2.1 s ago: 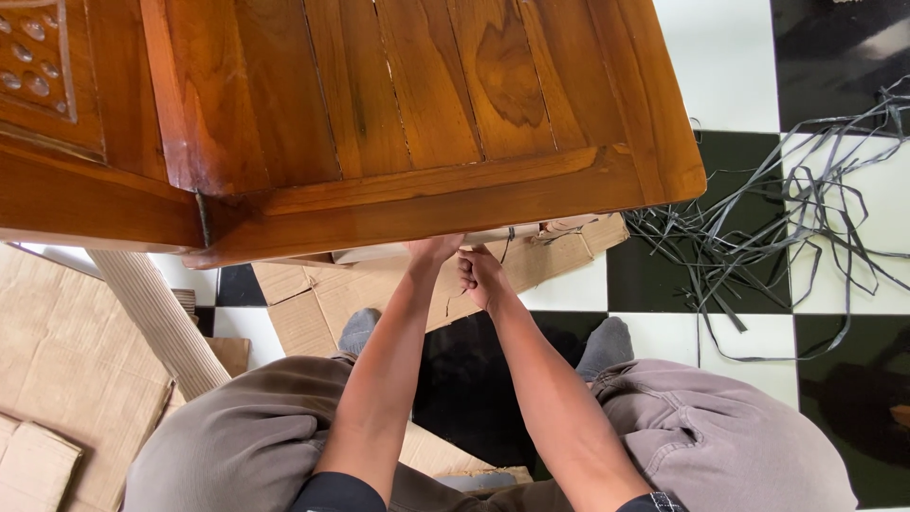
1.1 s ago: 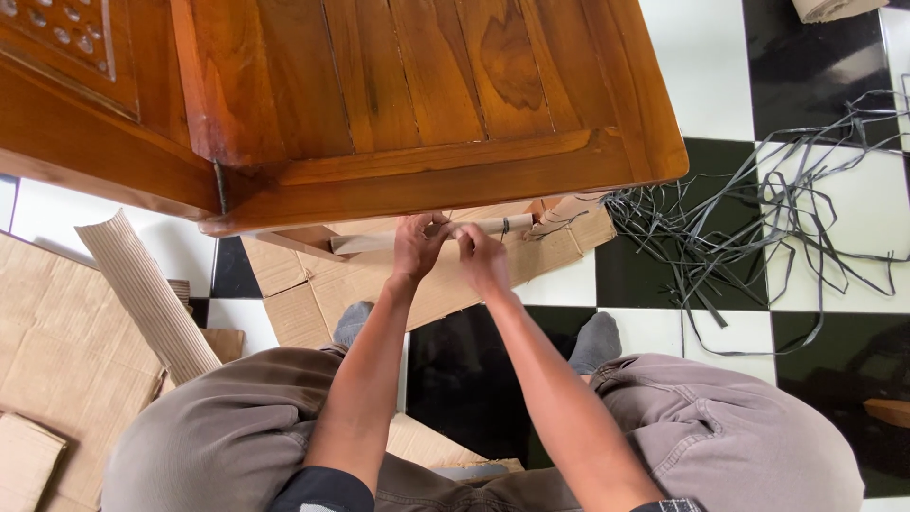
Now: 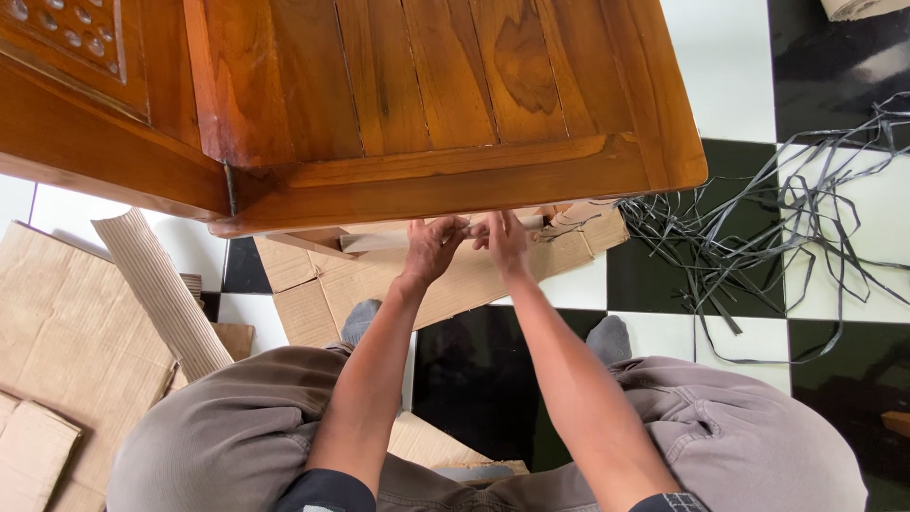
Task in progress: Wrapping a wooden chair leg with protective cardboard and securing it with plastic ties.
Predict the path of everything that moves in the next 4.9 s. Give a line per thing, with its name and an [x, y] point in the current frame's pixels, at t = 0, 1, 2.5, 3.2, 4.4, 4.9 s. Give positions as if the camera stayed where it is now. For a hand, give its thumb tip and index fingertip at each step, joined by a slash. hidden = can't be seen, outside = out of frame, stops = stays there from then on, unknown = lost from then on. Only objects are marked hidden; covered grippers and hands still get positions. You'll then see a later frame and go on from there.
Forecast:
left hand: [467, 233]/[466, 233] [469, 225]/[466, 228] [471, 260]/[469, 260] [467, 267]/[464, 261] [466, 241]/[466, 240] [457, 242]/[463, 241]
right hand: [488, 201]/[479, 204] [463, 239]/[459, 246] [479, 249]/[477, 251] [468, 240]/[468, 242] stops

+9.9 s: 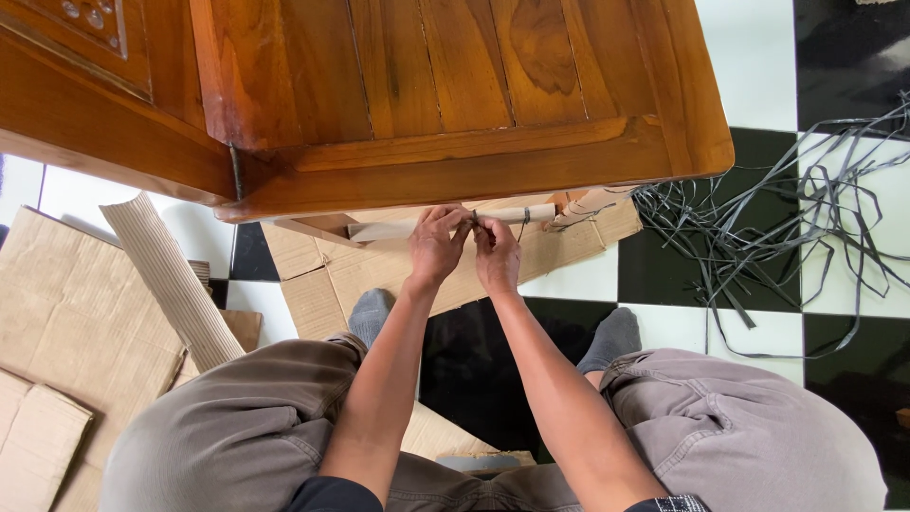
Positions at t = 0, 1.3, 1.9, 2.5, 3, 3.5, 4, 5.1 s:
left hand: [468, 228]/[471, 221] [467, 228]/[470, 224] [467, 227]/[466, 223] [466, 228]/[469, 224] [466, 225]/[467, 222] [461, 223]/[463, 220] [462, 223]/[465, 219] [520, 299]/[521, 272]
right hand: [476, 226]/[477, 224] [473, 229]/[474, 227] [469, 231]/[469, 226] [470, 229]/[469, 224] [469, 229]/[469, 224] [474, 241]/[474, 243] [476, 251]/[478, 254] [604, 251]/[607, 249]

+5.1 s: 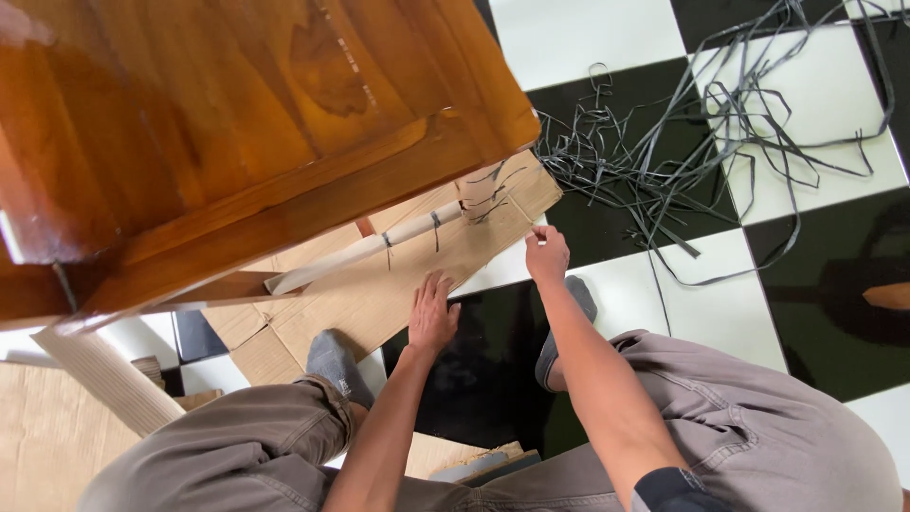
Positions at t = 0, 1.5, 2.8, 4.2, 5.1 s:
black plastic tie: [540, 236] [457, 279] [448, 282] [448, 277] [393, 287]
left hand: [459, 307]/[452, 280] [456, 279]/[459, 290] [457, 294]/[450, 296] [431, 265]/[432, 269] [398, 291]/[399, 292]
right hand: [530, 236]/[535, 232] [452, 302]/[447, 294] [494, 292]/[485, 278] [463, 284]/[463, 292] [392, 287]/[395, 292]

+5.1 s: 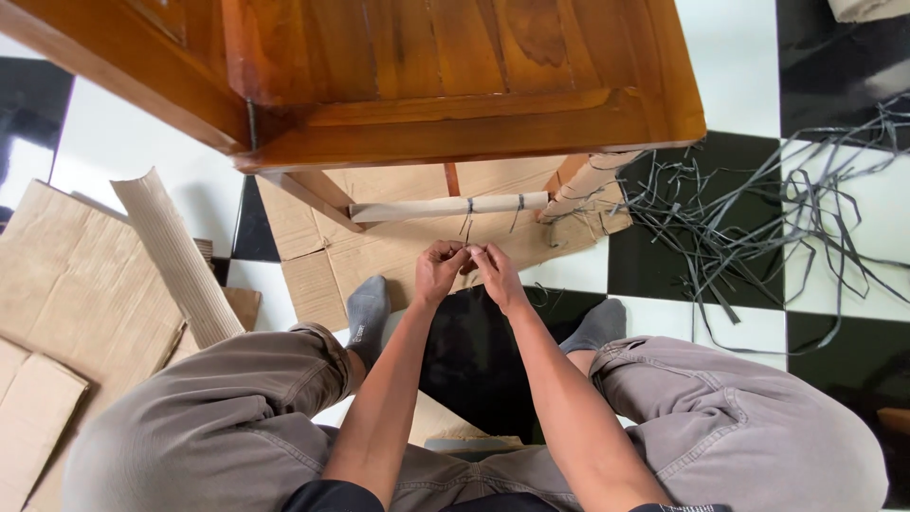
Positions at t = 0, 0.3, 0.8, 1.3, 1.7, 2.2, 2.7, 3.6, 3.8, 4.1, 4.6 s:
black plastic tie: [466, 247] [446, 250] [450, 253] [437, 226] [437, 226] [441, 224] [436, 208] [433, 198] [434, 197] [437, 208] [438, 215]
left hand: [469, 253]/[470, 253] [448, 247]/[446, 248] [431, 216]/[434, 199] [434, 213]/[434, 204] [431, 201]/[425, 208] [439, 197]/[427, 195] [432, 193]/[428, 191] [431, 191]/[426, 207] [429, 193]/[424, 208] [434, 202]/[429, 206] [435, 210]/[439, 204]
right hand: [470, 246]/[464, 253] [452, 253]/[452, 256] [449, 254]/[449, 258] [440, 217]/[442, 220] [440, 219]/[446, 222] [444, 219]/[438, 217] [436, 207]/[432, 218] [444, 167]/[438, 178] [444, 180]/[440, 206] [436, 222]/[436, 223] [425, 215]/[436, 216]

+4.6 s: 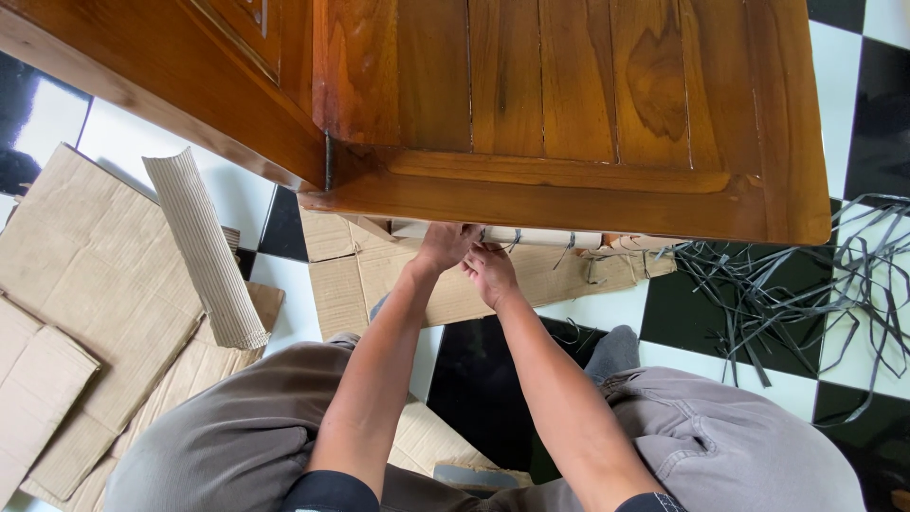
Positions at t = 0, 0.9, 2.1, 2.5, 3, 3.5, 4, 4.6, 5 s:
left hand: [474, 233]/[479, 227] [484, 217]/[486, 218] [490, 238]/[490, 234] stops
right hand: [468, 243]/[480, 246] [481, 265]/[479, 267] [497, 245]/[495, 245] [501, 244]/[497, 247] [499, 244]/[499, 246] [497, 242]/[495, 241] [496, 240]/[494, 238] [497, 241]/[504, 239] [497, 238]/[493, 236]

